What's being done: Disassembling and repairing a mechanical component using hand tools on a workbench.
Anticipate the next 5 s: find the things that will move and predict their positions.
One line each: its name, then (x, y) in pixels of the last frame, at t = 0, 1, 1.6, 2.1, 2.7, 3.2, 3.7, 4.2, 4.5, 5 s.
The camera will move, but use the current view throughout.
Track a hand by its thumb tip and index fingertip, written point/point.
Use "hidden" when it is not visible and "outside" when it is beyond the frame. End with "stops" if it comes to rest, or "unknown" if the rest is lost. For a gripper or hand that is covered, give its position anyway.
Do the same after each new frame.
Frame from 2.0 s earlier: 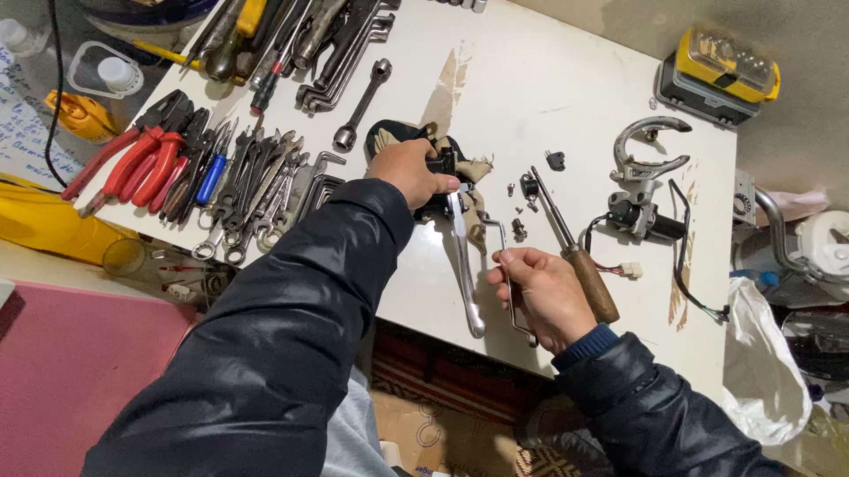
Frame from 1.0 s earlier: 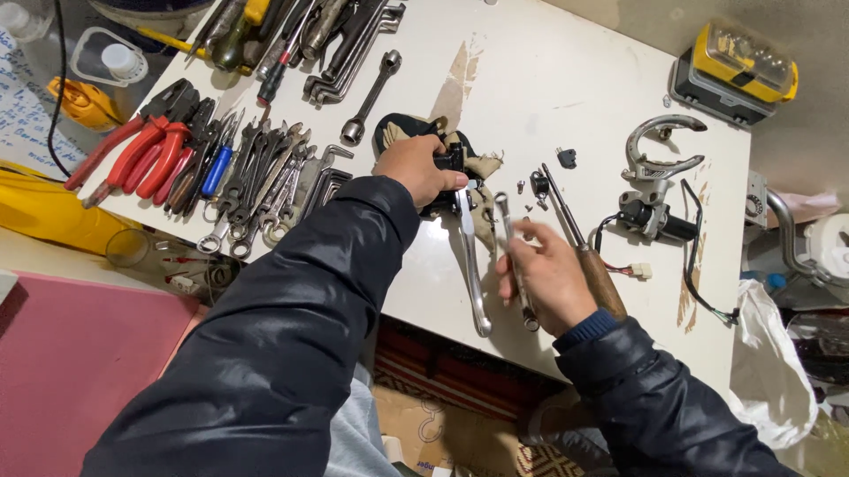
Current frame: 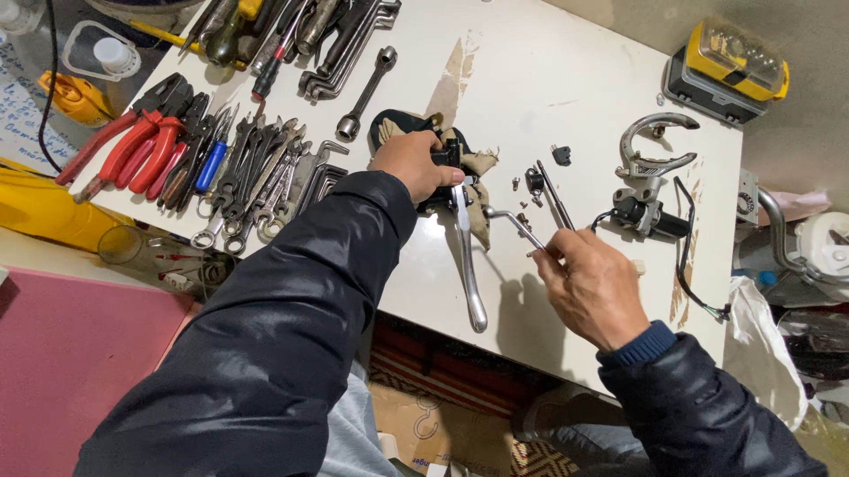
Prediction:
long silver offset ring wrench: (541, 248) (511, 237) (499, 257) (489, 258) stops
left hand: (462, 175)/(436, 148) (463, 174)/(435, 148) (461, 176)/(434, 148) (461, 176)/(438, 147) (459, 175)/(437, 143) (342, 13)/(341, 7) (326, 173)/(319, 166) (321, 222)/(321, 218) (329, 226)/(328, 220) (310, 221)/(312, 211)
right hand: (543, 254)/(550, 264) (507, 249)/(510, 251) (490, 262)/(498, 253) (448, 299)/(487, 241) (453, 293)/(490, 235) (452, 292)/(485, 237) (452, 297)/(485, 242) stops

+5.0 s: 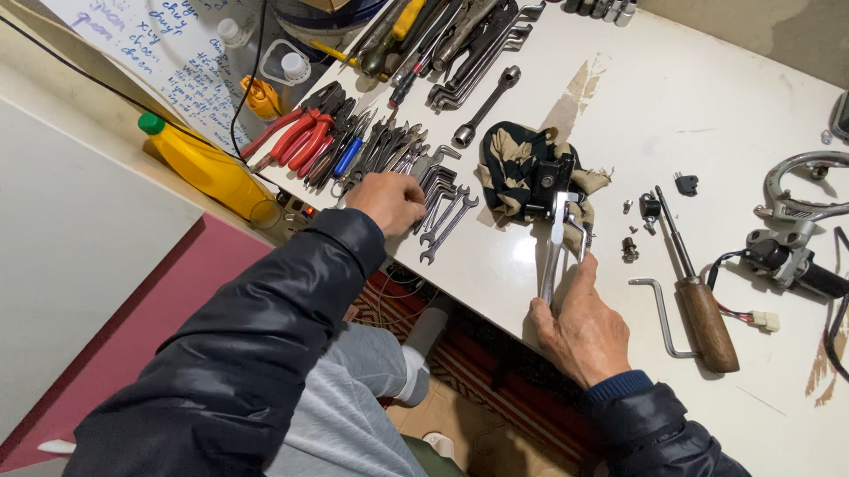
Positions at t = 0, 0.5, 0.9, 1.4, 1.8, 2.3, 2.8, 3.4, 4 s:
left hand: (419, 211)/(421, 203) (388, 158)/(392, 159) (378, 170)/(381, 171) (414, 193)/(403, 192) (436, 205)/(424, 201) (448, 221)/(437, 227) (443, 214)/(434, 220) (436, 206)/(437, 209) (387, 165)/(382, 168)

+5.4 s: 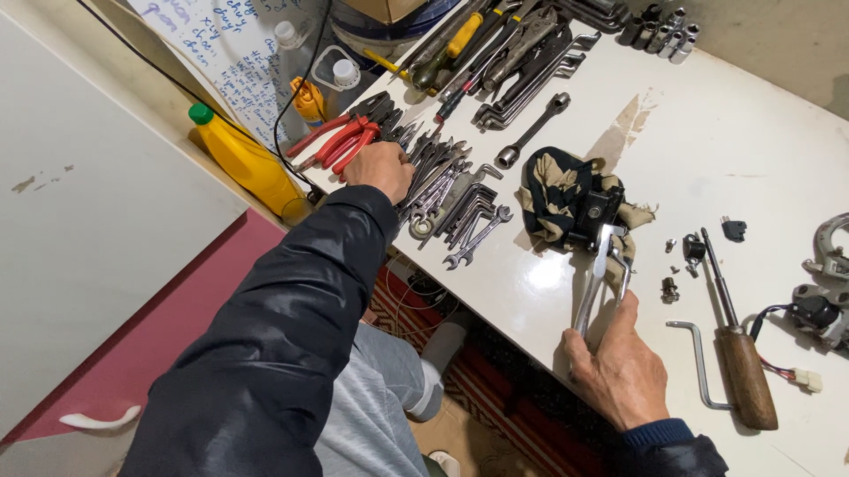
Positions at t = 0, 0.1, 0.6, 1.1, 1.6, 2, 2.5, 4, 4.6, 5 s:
long silver offset ring wrench: (620, 303) (620, 303) (620, 303) (621, 304) (620, 302) (619, 302) (619, 302) (627, 310) (662, 315) (627, 306)
slim steel spanner: hidden hidden hidden (498, 235) (563, 274) (569, 275) (574, 273) stops
left hand: (411, 165)/(404, 165) (406, 164)/(400, 167) (396, 154)/(389, 166) (497, 237)/(501, 247) (549, 292)/(543, 291) (563, 288)/(553, 289) (571, 298)/(574, 252) (582, 288)/(579, 242) stops
right hand: (573, 331)/(625, 297) (572, 332)/(622, 296) (575, 330)/(620, 297) (573, 332)/(623, 290) (576, 337)/(619, 295) (574, 336)/(620, 294) (575, 337)/(620, 292) (615, 330)/(632, 297) (656, 319)/(650, 297) (617, 335)/(631, 308)

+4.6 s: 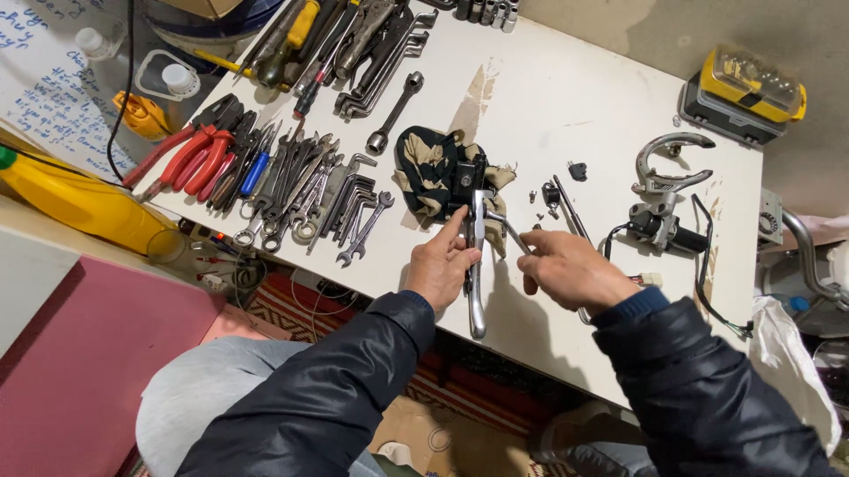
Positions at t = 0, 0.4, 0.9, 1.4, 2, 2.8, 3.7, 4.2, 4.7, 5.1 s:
black brake master cylinder with silver lever: (478, 216) (474, 216) (475, 216) (465, 200) (500, 191) (504, 166) (544, 170) (549, 181) (535, 193) (541, 177)
long silver offset ring wrench: (533, 258) (507, 257) (498, 262) (493, 251) (578, 217) (537, 258) (553, 269) (554, 267) (594, 227) (535, 276)
left hand: (471, 253)/(460, 209) (472, 252)/(460, 210) (467, 250)/(461, 210) (461, 211)/(453, 192) (478, 207)/(486, 182) (489, 172)/(496, 155) (527, 188)/(527, 159) (534, 194)/(537, 183) (521, 191)/(527, 191) (524, 200)/(527, 182)
right hand: (527, 263)/(522, 245) (503, 286)/(511, 258) (488, 284)/(494, 256) (487, 268)/(487, 239) (572, 226)/(566, 211) (547, 218)/(539, 202) (574, 204)/(553, 197) (560, 220)/(551, 226) (578, 217)/(577, 220) (553, 217)/(537, 227)

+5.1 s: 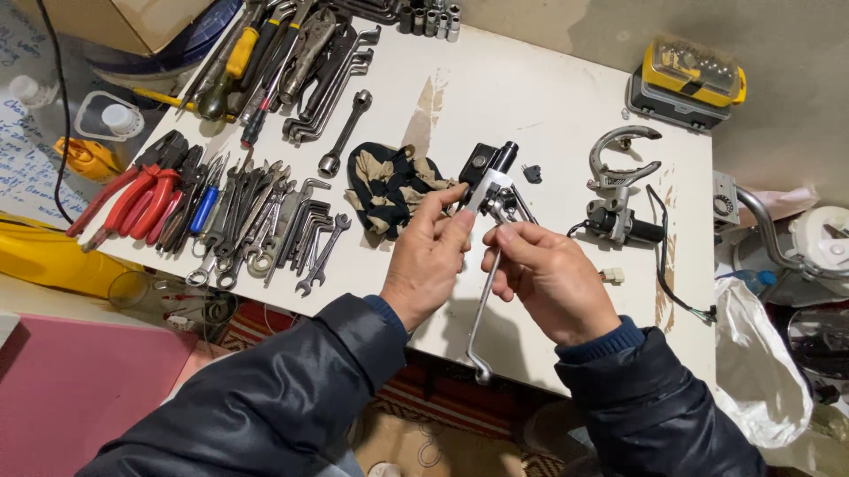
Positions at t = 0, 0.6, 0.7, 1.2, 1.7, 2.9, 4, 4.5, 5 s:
black brake master cylinder with silver lever: (483, 189) (485, 208) (485, 209) (484, 194) (490, 195) (487, 191) (482, 193) (495, 196) (481, 190)
long silver offset ring wrench: (487, 289) (527, 236) (527, 237) (496, 293) (500, 296) (496, 292) (493, 295) (495, 284) (518, 269)
right hand: (498, 228)/(484, 240) (512, 232)/(518, 225) (511, 231)/(518, 222) (502, 233)/(491, 242) (506, 232)/(489, 243) (503, 229)/(488, 240) (500, 232)/(490, 249) (499, 241)/(497, 250) (517, 228)/(514, 238)

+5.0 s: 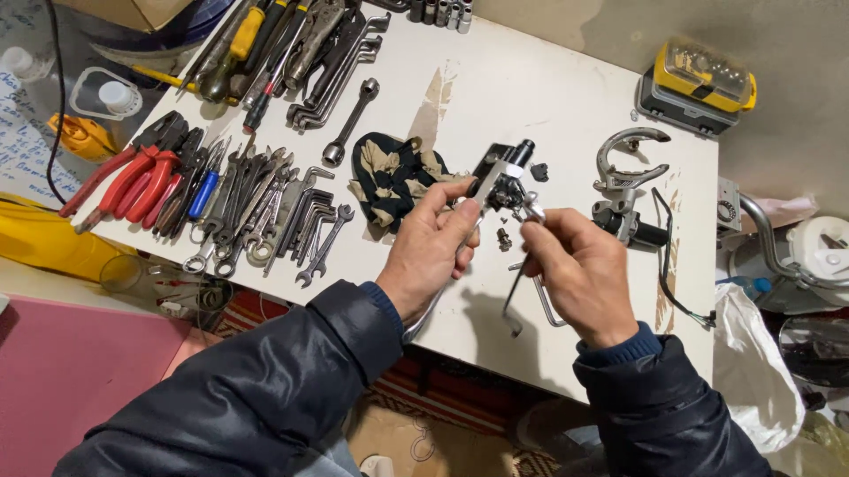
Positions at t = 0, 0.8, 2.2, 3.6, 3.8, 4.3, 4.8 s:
black brake master cylinder with silver lever: (490, 184) (501, 190) (500, 191) (499, 196) (492, 208) (491, 189) (501, 193)
long silver offset ring wrench: (524, 265) (500, 284) (500, 294) (503, 286) (538, 239) (507, 286) (514, 301)
left hand: (473, 200)/(477, 189) (485, 213)/(490, 190) (484, 213)/(490, 189) (483, 213)/(487, 195) (477, 212)/(486, 205) (472, 207)/(477, 189) (483, 218)/(487, 187)
right hand: (524, 224)/(521, 234) (508, 237)/(504, 247) (509, 233)/(502, 248) (507, 235)/(500, 249) (523, 229)/(530, 228) (510, 237)/(500, 249) (523, 230)/(501, 243)

